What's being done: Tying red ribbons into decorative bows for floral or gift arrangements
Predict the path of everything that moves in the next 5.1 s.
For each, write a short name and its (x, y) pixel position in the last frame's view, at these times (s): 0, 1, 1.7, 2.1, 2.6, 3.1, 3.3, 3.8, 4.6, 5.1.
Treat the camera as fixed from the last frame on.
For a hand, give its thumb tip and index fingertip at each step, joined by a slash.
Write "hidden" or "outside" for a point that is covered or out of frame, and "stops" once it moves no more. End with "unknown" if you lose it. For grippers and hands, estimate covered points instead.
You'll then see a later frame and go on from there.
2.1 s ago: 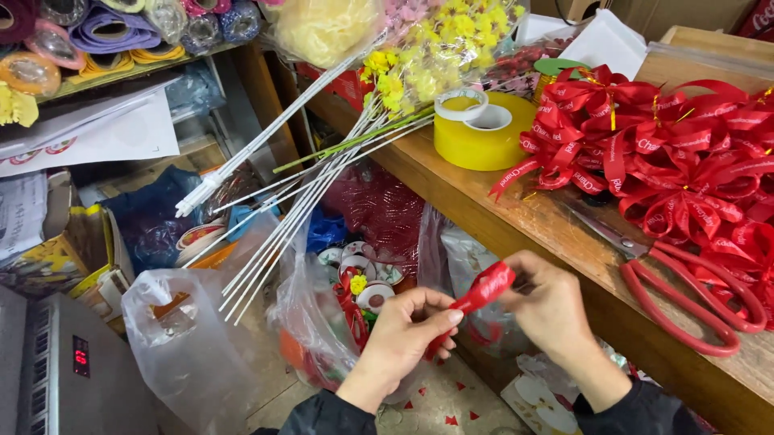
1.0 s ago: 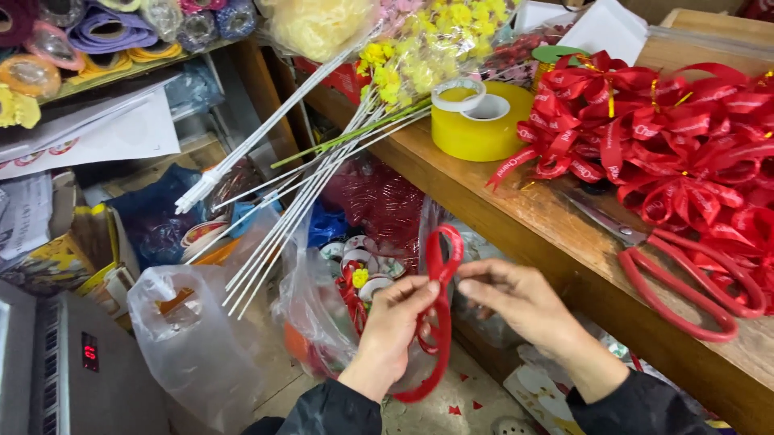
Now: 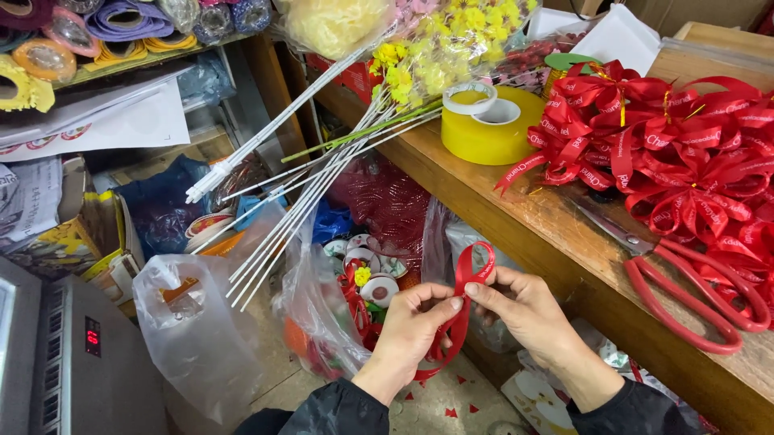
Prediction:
red printed ribbon: (463, 298) (459, 293) (462, 296) (467, 301) (477, 303) (505, 274) (514, 262) (535, 272) (481, 304) (475, 306)
left hand: (461, 299)/(463, 300) (457, 303)/(462, 283) (456, 300)/(465, 279) (462, 302)/(468, 274) (468, 309)/(483, 279) (456, 301)/(457, 298) (457, 294)/(498, 332) (403, 275)/(413, 275) (456, 309)/(456, 275) (462, 314)/(461, 272)
right hand: (468, 288)/(469, 296) (474, 287)/(471, 290) (466, 290)/(463, 292) (467, 293)/(460, 285) (472, 299)/(462, 293) (509, 263)/(507, 264) (528, 253)/(524, 251) (549, 251)/(548, 251) (477, 300)/(470, 296) (474, 303)/(467, 301)

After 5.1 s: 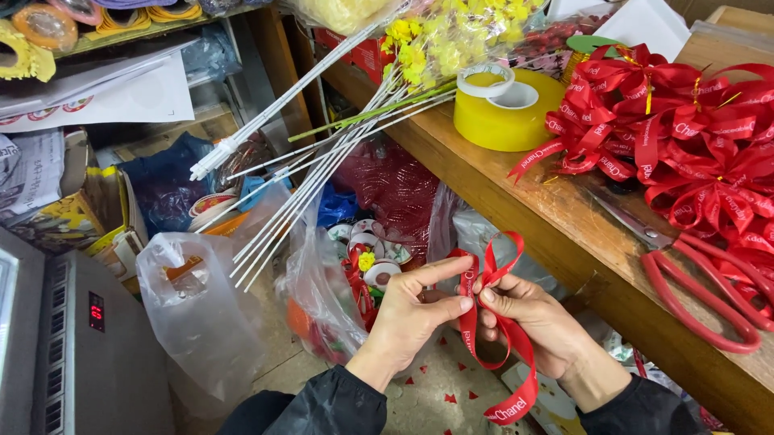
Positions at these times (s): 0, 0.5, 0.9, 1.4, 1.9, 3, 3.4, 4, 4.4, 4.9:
red printed ribbon: (485, 296) (485, 297) (485, 294) (501, 302) (565, 303) (497, 291) (494, 293) (526, 273) (536, 264) (540, 267)
left hand: (471, 304)/(472, 261) (476, 305)/(475, 260) (476, 305)/(475, 261) (463, 292)/(468, 262) (433, 293)/(448, 285) (475, 308)/(486, 268) (478, 308)/(486, 269) (458, 289)/(463, 273) (480, 295)/(525, 299) (490, 292)/(497, 282)
right hand: (483, 293)/(475, 291) (482, 292)/(470, 289) (481, 290)/(471, 286) (487, 308)/(478, 304) (566, 312)/(550, 313) (487, 295)/(480, 283) (484, 293)/(476, 281) (519, 268)/(520, 262) (536, 260)/(535, 254) (543, 262)/(544, 256)

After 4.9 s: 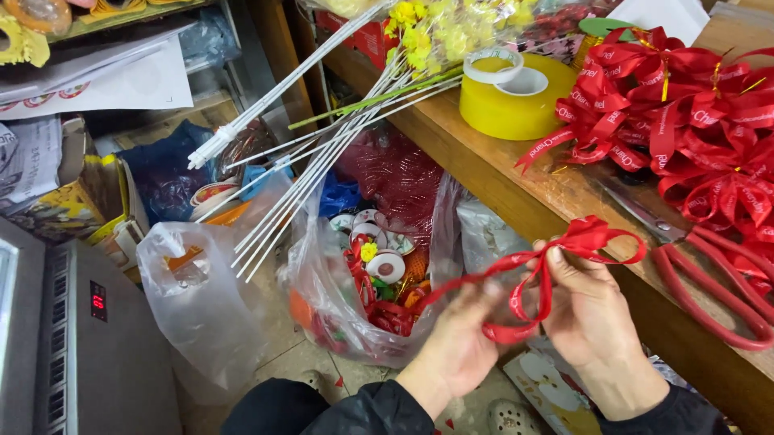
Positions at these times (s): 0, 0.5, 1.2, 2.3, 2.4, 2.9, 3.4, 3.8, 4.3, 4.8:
red printed ribbon: (547, 260) (619, 241) (548, 256) (506, 300) (503, 300) (493, 301) (494, 300) (495, 304) (494, 338) (541, 302)
left hand: (494, 285)/(502, 274) (467, 280)/(469, 265) (453, 267)/(506, 290) (464, 295)/(462, 270) (467, 301)/(472, 275) (478, 308)/(482, 273) (482, 311)/(487, 272) (471, 312)/(488, 276) (469, 302)/(465, 326) (449, 300)/(442, 291)
right hand: (550, 254)/(550, 248) (623, 228)/(625, 229) (554, 256)/(563, 249) (502, 298)/(496, 287) (499, 300)/(491, 289) (491, 300)/(482, 287) (490, 297)/(483, 285) (487, 308)/(481, 291) (523, 333)/(500, 336) (536, 312)/(528, 302)

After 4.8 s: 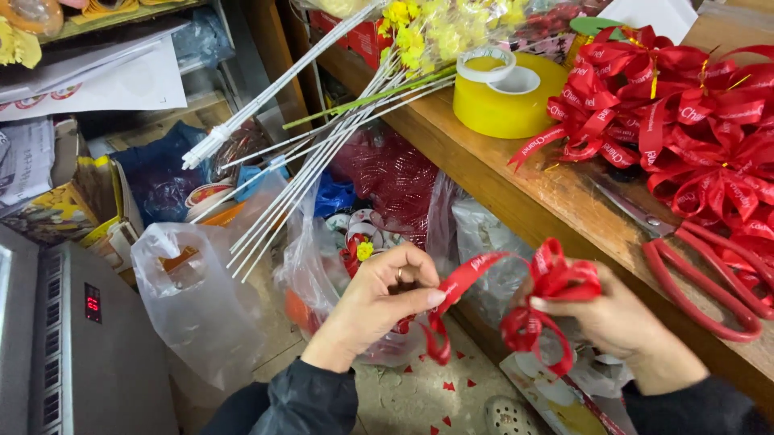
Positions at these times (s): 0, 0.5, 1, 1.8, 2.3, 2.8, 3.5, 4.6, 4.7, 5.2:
red printed ribbon: (535, 296) (493, 291) (489, 294) (489, 295) (524, 262) (540, 280) (493, 297) (486, 294) stops
left hand: (444, 296)/(436, 286) (461, 299)/(471, 266) (469, 304)/(481, 264) (463, 305)/(484, 263) (456, 274)/(480, 305) (376, 224)/(387, 213) (456, 291)/(455, 280) (473, 308)/(480, 271) (471, 307)/(479, 270) (462, 307)/(478, 270)
right hand: (530, 307)/(522, 297) (488, 293)/(484, 291) (481, 293)/(468, 284) (479, 294)/(473, 282) (521, 256)/(516, 253) (536, 285)/(541, 270) (485, 298)/(478, 294) (481, 294)/(469, 288) stops

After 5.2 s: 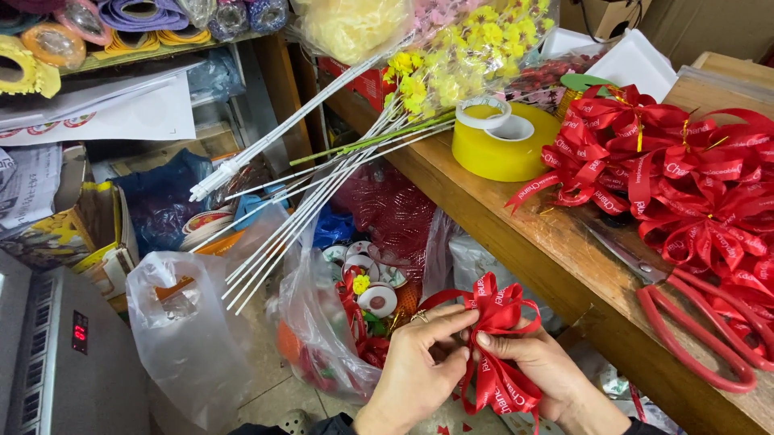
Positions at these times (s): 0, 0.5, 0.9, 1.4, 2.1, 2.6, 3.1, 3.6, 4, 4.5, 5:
red printed ribbon: (487, 340) (500, 350) (506, 394) (533, 353) (493, 343) (493, 343) (492, 340) (540, 307) (528, 314) (570, 326) (515, 357)
left hand: (463, 352)/(480, 315) (455, 346)/(466, 315) (471, 363)/(471, 374) (468, 353)/(481, 323) (471, 349)/(474, 303) (476, 348)/(481, 305) (472, 353)/(485, 306) (453, 328)/(487, 362) (459, 319)/(517, 303) (401, 295)/(416, 266) (448, 332)/(422, 319)
right hand: (478, 340)/(470, 329) (485, 351)/(489, 360) (510, 403)/(492, 389) (521, 358)/(519, 347) (482, 339)/(477, 330) (482, 341)/(470, 327) (478, 341)/(474, 334) (538, 298)/(535, 286) (531, 309)/(524, 301) (565, 327)/(574, 311) (496, 354)/(491, 342)

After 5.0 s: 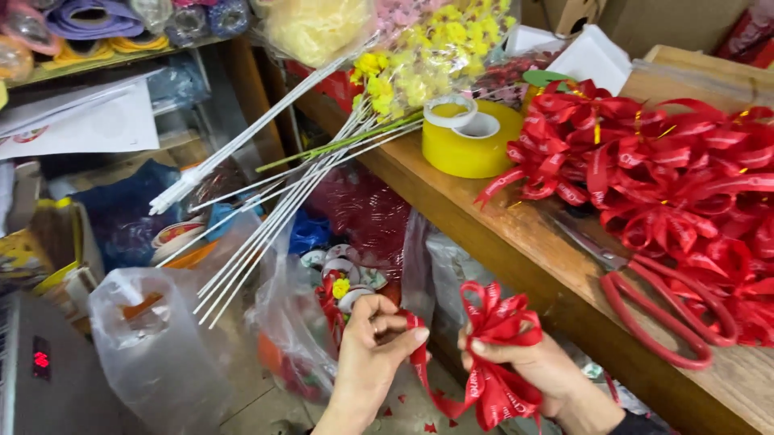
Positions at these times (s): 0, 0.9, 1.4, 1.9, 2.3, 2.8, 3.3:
red printed ribbon: (489, 348) (471, 349) (473, 351) (449, 322) (456, 333) (449, 337) (451, 347)
left hand: (423, 329)/(398, 317) (452, 355)/(454, 312) (450, 359)/(455, 314) (420, 315)/(444, 313) (444, 342)/(440, 335) (442, 336)/(435, 338) (447, 345)/(441, 343)
right hand: (471, 347)/(466, 335) (458, 345)/(451, 338) (457, 349)/(450, 337) (448, 348)/(443, 321) (448, 337)/(460, 301) (444, 336)/(460, 312) (446, 348)/(462, 333)

